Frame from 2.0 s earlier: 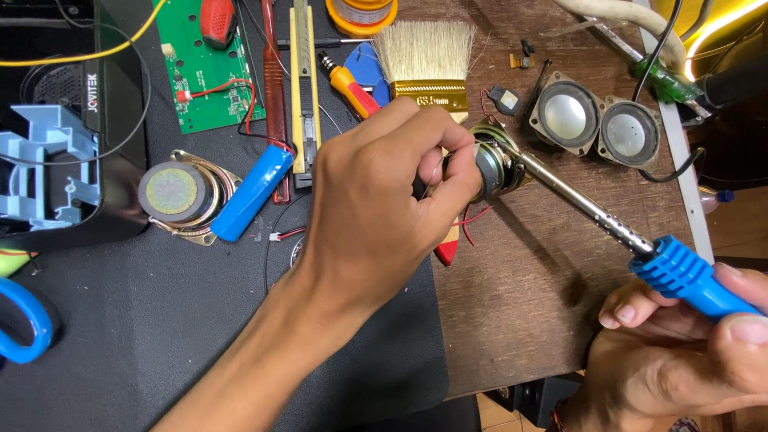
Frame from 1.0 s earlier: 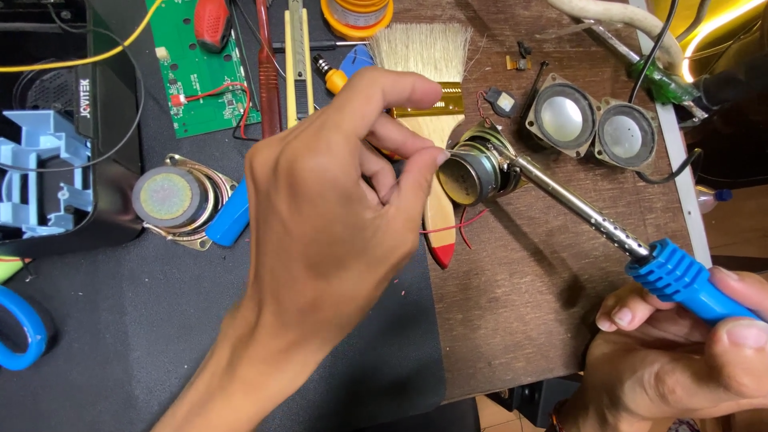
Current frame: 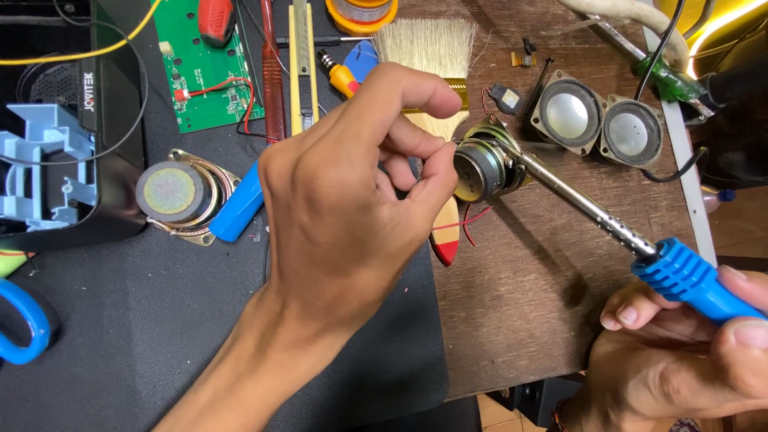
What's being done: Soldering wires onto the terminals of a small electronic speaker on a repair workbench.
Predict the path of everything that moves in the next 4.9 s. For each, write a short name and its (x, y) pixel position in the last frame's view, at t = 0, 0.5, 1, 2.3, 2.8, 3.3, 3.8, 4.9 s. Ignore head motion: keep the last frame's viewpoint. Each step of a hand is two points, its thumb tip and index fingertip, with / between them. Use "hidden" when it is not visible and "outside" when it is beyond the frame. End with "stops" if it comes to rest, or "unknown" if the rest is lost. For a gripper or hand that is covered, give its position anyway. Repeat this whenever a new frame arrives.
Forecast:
long red wire: (445, 226) (445, 226) (445, 226) (445, 226) (445, 226) (465, 217) (483, 210) (449, 115)
thin silver solder wire: (463, 137) (460, 135) (462, 134) (473, 136) (368, 193) (272, 245) (272, 245) hidden
left hand: (425, 149)/(446, 119) (424, 149)/(447, 126) (424, 148)/(448, 131) (441, 146)/(463, 135) (407, 137)/(432, 130) (440, 226)/(434, 227) (424, 188)/(431, 236) (434, 109)/(441, 120)

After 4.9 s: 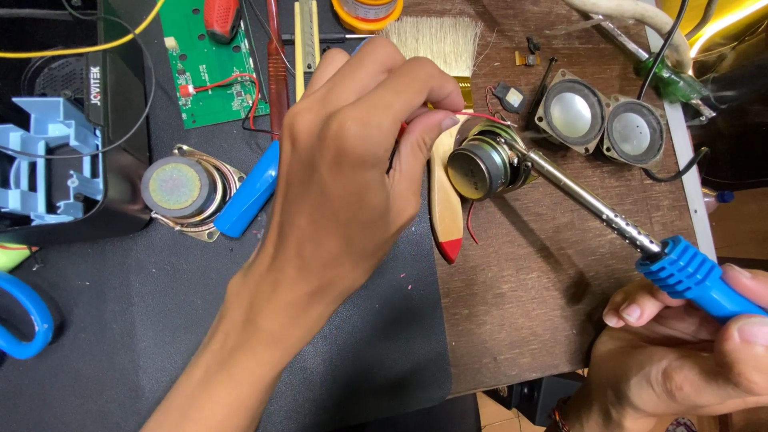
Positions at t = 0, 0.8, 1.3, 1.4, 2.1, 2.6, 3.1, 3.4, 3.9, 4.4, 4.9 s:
left hand: (445, 106)/(452, 118) (430, 92)/(447, 106) (434, 94)/(447, 110) (435, 95)/(446, 111) (432, 91)/(457, 107) (428, 88)/(456, 104) (420, 90)/(461, 106) (426, 85)/(464, 111) (427, 83)/(466, 106) (423, 83)/(467, 111) (432, 83)/(469, 112)
right hand: (759, 336)/(723, 274) (746, 334)/(721, 271) (744, 336)/(722, 269) (744, 336)/(723, 269) (745, 337)/(725, 268) (745, 338)/(725, 267) (746, 336)/(723, 268) (744, 336)/(721, 268) (747, 337)/(724, 272) (744, 338)/(723, 268) (734, 331)/(721, 264)

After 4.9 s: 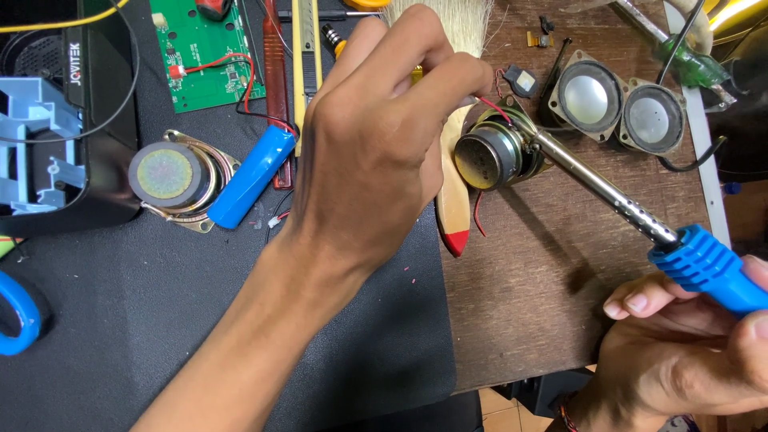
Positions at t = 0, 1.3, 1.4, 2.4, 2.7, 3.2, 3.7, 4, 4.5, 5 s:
blue-handled soldering iron: (685, 251) (685, 249) (683, 249) (709, 252) (709, 252) (709, 252) (709, 252) (708, 252) (717, 255) (744, 207)
left hand: (443, 62)/(484, 94) (435, 61)/(482, 92) (434, 59)/(482, 91) (447, 52)/(483, 87) (437, 53)/(482, 86) (430, 56)/(481, 84) (420, 61)/(478, 83) (421, 62)/(477, 86) (429, 59)/(475, 86) (434, 61)/(481, 89)
right hand: (757, 329)/(742, 258) (756, 330)/(744, 257) (757, 329)/(742, 255) outside/(693, 298) outside/(690, 296) outside/(693, 295) outside/(691, 294) outside/(691, 293) outside/(692, 295) outside/(730, 279)

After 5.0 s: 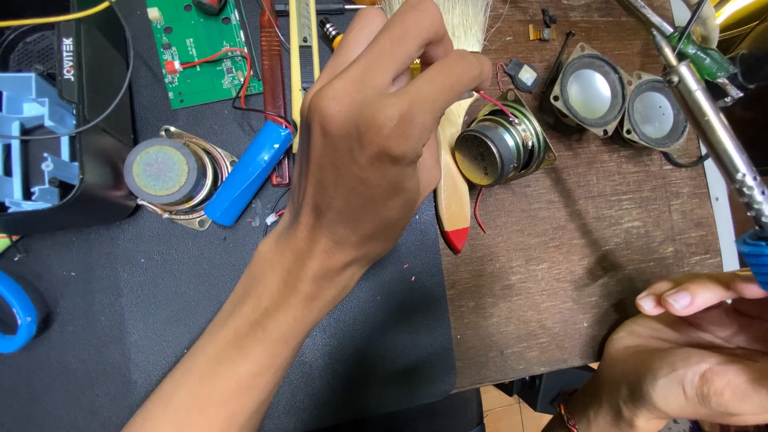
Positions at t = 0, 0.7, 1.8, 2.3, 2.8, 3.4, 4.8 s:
blue-handled soldering iron: (750, 204) (738, 209) (736, 216) (736, 216) (736, 216) (730, 229) (713, 255)
long red wire: (485, 95) (484, 95) (484, 95) (485, 94) (484, 94) (484, 95) (457, 112)
left hand: (434, 55)/(481, 83) (434, 53)/(479, 79) (435, 54)/(479, 80) (427, 57)/(479, 82) (430, 57)/(478, 81) (427, 55)/(478, 83) (501, 95)/(503, 88)
right hand: outside/(735, 277) outside/(725, 280) outside/(721, 283) outside/(719, 280) outside/(720, 281) outside/(702, 285) outside/(764, 267)

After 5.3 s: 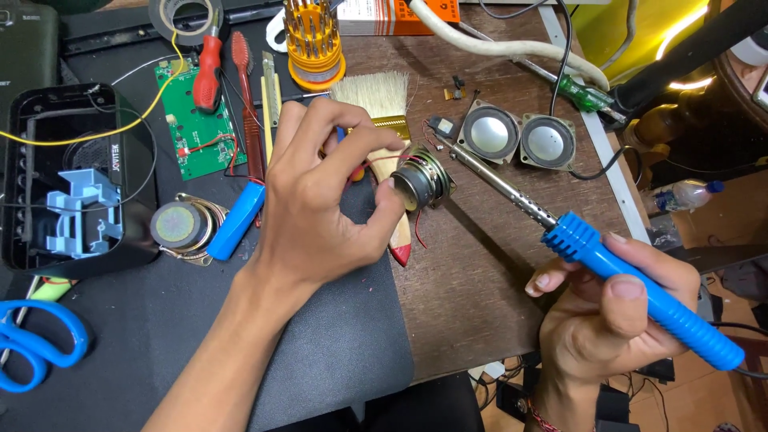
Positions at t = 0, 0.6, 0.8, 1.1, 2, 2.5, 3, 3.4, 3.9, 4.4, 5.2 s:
blue-handled soldering iron: (578, 241) (577, 240) (576, 243) (565, 250) (562, 245) (560, 243) (556, 238) (564, 234) (594, 238) (588, 238) (585, 238)
long red wire: (370, 163) (362, 177) (359, 184) (338, 188) (315, 167) stops
thin silver solder wire: hidden hidden hidden hidden (309, 235) (280, 256) (280, 256) (321, 229) (365, 200) (402, 175) (413, 176)
left hand: (381, 173)/(399, 152) (377, 180)/(390, 160) (347, 202)/(366, 183) (323, 212)/(354, 163) (317, 221)/(320, 216) (286, 194)/(313, 165) (313, 199)/(307, 164) (354, 206)/(323, 206) (390, 192)/(385, 201) (391, 181)/(391, 196) (390, 175)/(392, 194)
right hand: (620, 271)/(616, 247) (621, 269)/(613, 246) (618, 274)/(608, 247) (603, 282)/(597, 250) (598, 276)/(592, 245) (597, 273)/(593, 243) (601, 278)/(600, 241) (607, 268)/(604, 238) (667, 271)/(638, 245) (661, 267)/(628, 247) (656, 273)/(627, 245)

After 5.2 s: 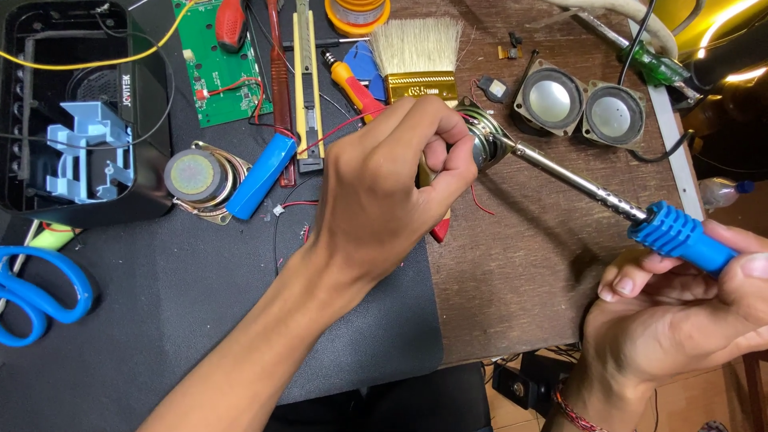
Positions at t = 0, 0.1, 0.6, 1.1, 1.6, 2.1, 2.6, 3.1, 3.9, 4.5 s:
blue-handled soldering iron: (659, 226) (660, 226) (659, 227) (659, 226) (661, 226) (656, 221) (647, 213) (668, 224) (679, 222) (673, 219)
thin silver solder wire: (480, 136) (481, 136) (484, 137) (486, 136) (423, 213) (380, 223) (380, 223) (353, 228) (301, 239) (291, 265)
left hand: (445, 136)/(450, 157) (446, 137)/(452, 157) (449, 131)/(460, 153) (455, 129)/(466, 144) (433, 202)/(429, 215) (340, 130)/(343, 119) (338, 153)/(316, 148) (489, 175)/(490, 165) (445, 158)/(476, 161) (446, 158)/(471, 152)
right hand: (754, 270)/(705, 237) (755, 270)/(706, 236) (761, 266)/(707, 236) (758, 266)/(706, 237) (766, 266)/(709, 239) (735, 268)/(698, 230) (707, 277)/(656, 260) (767, 270)/(712, 233) outside/(721, 236) outside/(716, 230)

